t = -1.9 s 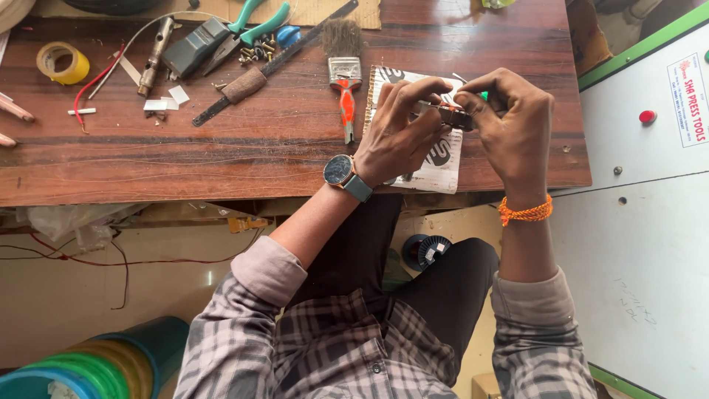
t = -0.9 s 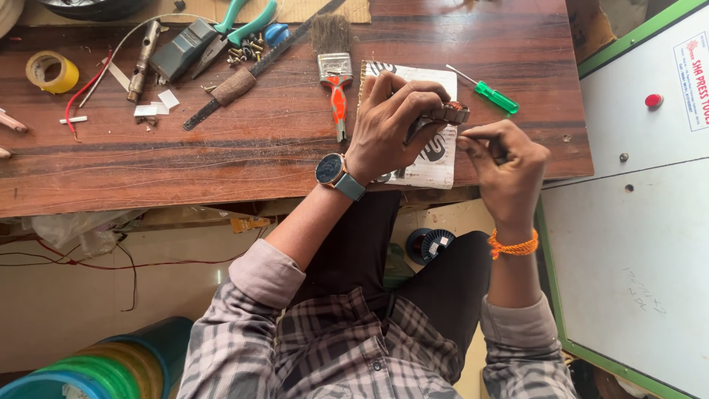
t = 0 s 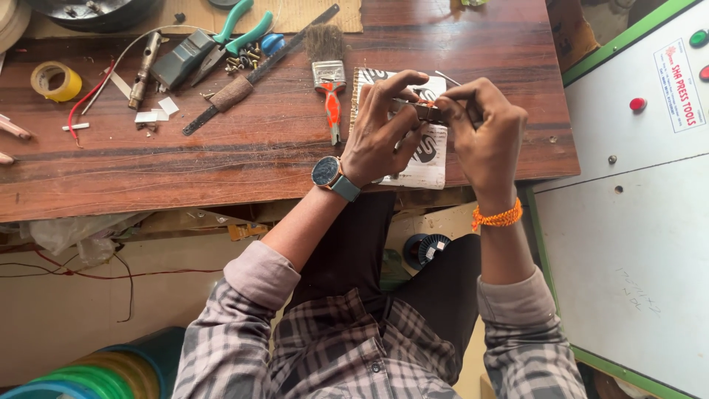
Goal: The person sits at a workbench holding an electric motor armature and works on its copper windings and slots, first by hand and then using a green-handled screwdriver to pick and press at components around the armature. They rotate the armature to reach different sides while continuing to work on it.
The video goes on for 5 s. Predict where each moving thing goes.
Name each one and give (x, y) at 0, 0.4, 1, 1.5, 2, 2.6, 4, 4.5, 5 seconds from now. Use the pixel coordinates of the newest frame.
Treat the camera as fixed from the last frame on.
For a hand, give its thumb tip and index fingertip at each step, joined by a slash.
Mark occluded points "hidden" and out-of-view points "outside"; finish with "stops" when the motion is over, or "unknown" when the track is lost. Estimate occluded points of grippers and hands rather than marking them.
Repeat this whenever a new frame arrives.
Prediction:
copper-wound motor armature: (425, 113) (447, 120) (441, 120) (444, 124) (426, 113) (446, 116) (426, 110) (441, 113) (442, 116)
small dark stick tool: (473, 112) (475, 131) (479, 159) (456, 188) (478, 127) hidden (481, 130) (488, 136) (494, 142)
left hand: (424, 127)/(410, 129) (448, 138)/(440, 113) (444, 138)/(431, 121) (441, 158)/(444, 150) (423, 131)/(409, 131) (449, 136)/(447, 108) (421, 125)/(406, 127) (439, 135)/(426, 123) (445, 134)/(436, 114)
right hand: (442, 95)/(446, 98) (460, 88)/(461, 86) (450, 142)/(458, 139) (430, 176)/(434, 174) (447, 106)/(453, 106) (463, 96)/(465, 94) (449, 108)/(457, 110) (450, 78)/(453, 77) (465, 128)/(473, 127)

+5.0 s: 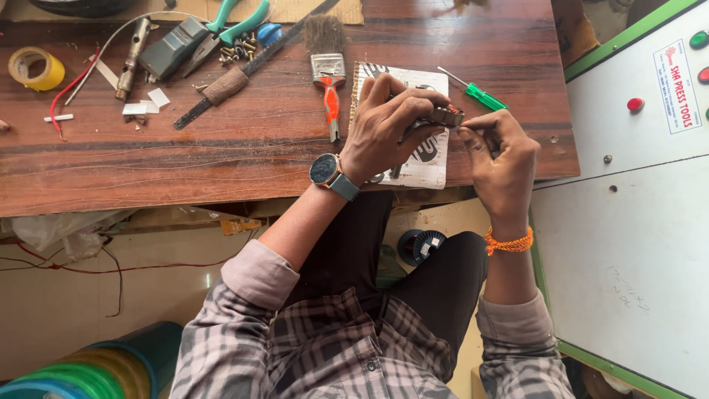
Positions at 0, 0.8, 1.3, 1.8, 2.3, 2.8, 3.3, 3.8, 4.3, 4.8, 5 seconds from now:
copper-wound motor armature: (441, 115) (433, 110) (427, 105) (439, 110) (444, 109) (440, 109) (424, 98) (442, 105) stops
small dark stick tool: (492, 143) (479, 167) (470, 87) (471, 118) (472, 147) (457, 168) (468, 104) (482, 122) (496, 140) (466, 154) (470, 167)
left hand: (444, 134)/(435, 114) (425, 127)/(408, 131) (424, 120)/(407, 118) (441, 126)/(432, 104) (443, 133)/(446, 114) (433, 143)/(433, 136) (411, 115)/(403, 116) (441, 128)/(440, 104) (446, 126)/(438, 105) (435, 131)/(455, 130) (440, 138)/(427, 131)
right hand: (463, 128)/(471, 127) (448, 148)/(453, 149) (441, 74)/(446, 76) (467, 101)/(471, 98) (443, 129)/(452, 127) (432, 153)/(435, 148) (433, 87)/(442, 86) (451, 69)/(454, 67) (463, 125)/(471, 122) (440, 138)/(448, 137) (441, 149)/(448, 147)

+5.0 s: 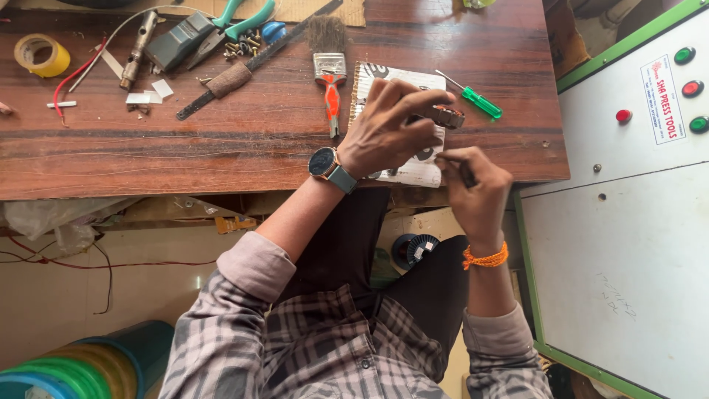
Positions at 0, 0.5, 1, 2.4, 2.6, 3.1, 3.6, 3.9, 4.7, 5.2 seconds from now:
copper-wound motor armature: (441, 115) (432, 109) (434, 112) (436, 114) (443, 120) (424, 110) (436, 114) (434, 114) (431, 115) (423, 109)
small dark stick tool: (466, 174) (470, 101) hidden (460, 159) (453, 179) (472, 110) hidden hidden (456, 157) (474, 136)
left hand: (437, 145)/(425, 138) (430, 125)/(415, 117) (432, 127)/(419, 106) (431, 129)/(449, 125) (439, 149)/(440, 146) (419, 121)/(409, 122) (427, 128)/(416, 131) (428, 128)/(423, 118) (428, 130)/(444, 132) (416, 127)/(403, 126)
right hand: (439, 156)/(445, 154) (436, 86)/(444, 88) (436, 79)/(443, 79) (436, 141)/(442, 141) (429, 163)/(433, 160) (439, 92)/(446, 94) (441, 85)/(449, 86) (440, 77)/(445, 78) (429, 141)/(437, 143) (443, 115)/(451, 121)

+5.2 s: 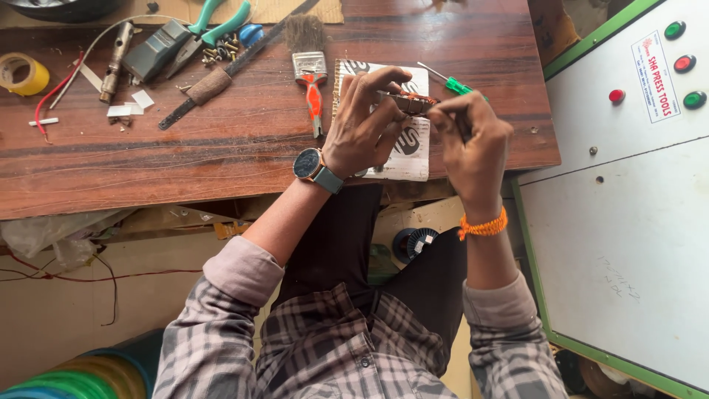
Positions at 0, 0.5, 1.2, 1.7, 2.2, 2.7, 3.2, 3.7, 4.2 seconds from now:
copper-wound motor armature: (411, 103) (419, 104) (419, 107) (427, 111) (414, 103) (427, 108) (427, 106) (427, 108) (411, 100)
small dark stick tool: (463, 126) (467, 133) (472, 141) (453, 164) (456, 97) (453, 121) (451, 143) (448, 164) (454, 102)
left hand: (405, 121)/(391, 121) (412, 120)/(409, 111) (421, 120)/(404, 106) (420, 140)/(414, 140) (406, 118)/(395, 113) (420, 121)/(423, 97) (430, 127)/(427, 106) (421, 138)/(422, 133) (406, 113)/(395, 113)
right hand: (431, 108)/(440, 113) (422, 66)/(428, 68) (440, 129)/(450, 128) (424, 150)/(428, 146) (421, 82)/(429, 86) (445, 80)/(452, 80) (435, 128)/(444, 128) (417, 149)/(424, 146) (418, 85)/(430, 88)

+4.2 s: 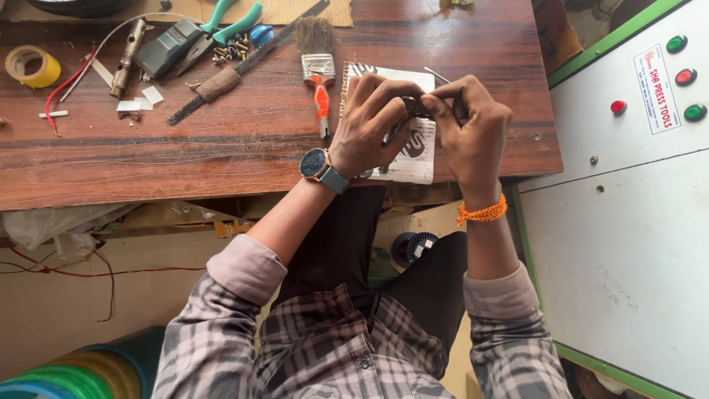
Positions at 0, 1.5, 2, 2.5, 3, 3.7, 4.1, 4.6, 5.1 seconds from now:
copper-wound motor armature: (418, 107) (427, 111) (428, 112) (424, 106) (438, 114) (438, 116) (426, 109) (426, 109) (434, 114)
small dark stick tool: (460, 111) (469, 152) (451, 165) hidden hidden (457, 160) (476, 144) (492, 142) (508, 140)
left hand: (412, 121)/(401, 120) (430, 139)/(445, 130) (415, 126)/(405, 129) (420, 120)/(409, 119) (437, 138)/(429, 115) (433, 138)/(446, 136) (418, 124)/(401, 125) (425, 124)/(411, 120) (442, 132)/(432, 108)
right hand: (425, 94)/(436, 97) (441, 139)/(449, 139) (419, 148)/(426, 146) (435, 93)/(442, 96) (454, 90)/(459, 90) (428, 150)/(435, 149) (445, 127)/(452, 129) (435, 75)/(438, 75) (472, 124)/(483, 128)

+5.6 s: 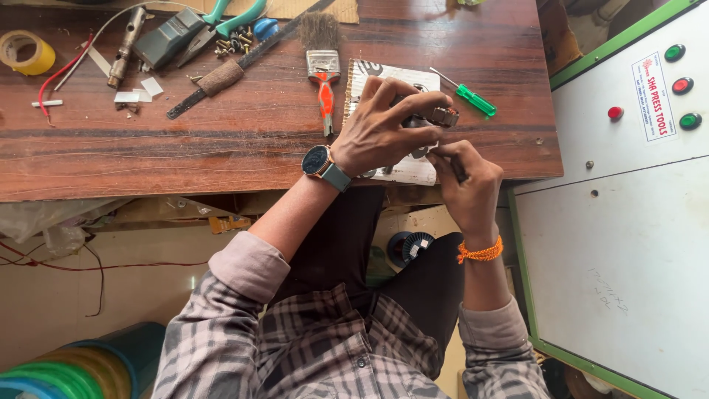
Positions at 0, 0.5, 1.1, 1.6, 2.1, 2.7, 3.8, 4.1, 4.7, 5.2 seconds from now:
copper-wound motor armature: (436, 114) (421, 107) (440, 113) (437, 113) (429, 110) (436, 110) (431, 116) (429, 120) (427, 122) (411, 116)
small dark stick tool: (458, 168) (471, 117) (471, 133) (472, 145) (473, 154) hidden hidden (494, 138) (442, 181) (461, 124)
left hand: (430, 142)/(434, 139) (417, 122)/(404, 121) (442, 134)/(443, 103) (432, 126)/(449, 116) (421, 129)/(411, 132) (430, 121)/(413, 120) (421, 127)/(435, 99) (422, 130)/(430, 109) (421, 148)/(420, 144) (400, 130)/(390, 130)
right hand: (432, 151)/(437, 149) (438, 96)/(445, 100) (455, 94)/(460, 94) (443, 129)/(450, 131) (442, 137)/(450, 139) (439, 81)/(446, 83) (438, 87)/(442, 81) (459, 126)/(464, 122) (416, 163)/(420, 160) (429, 101)/(436, 105)

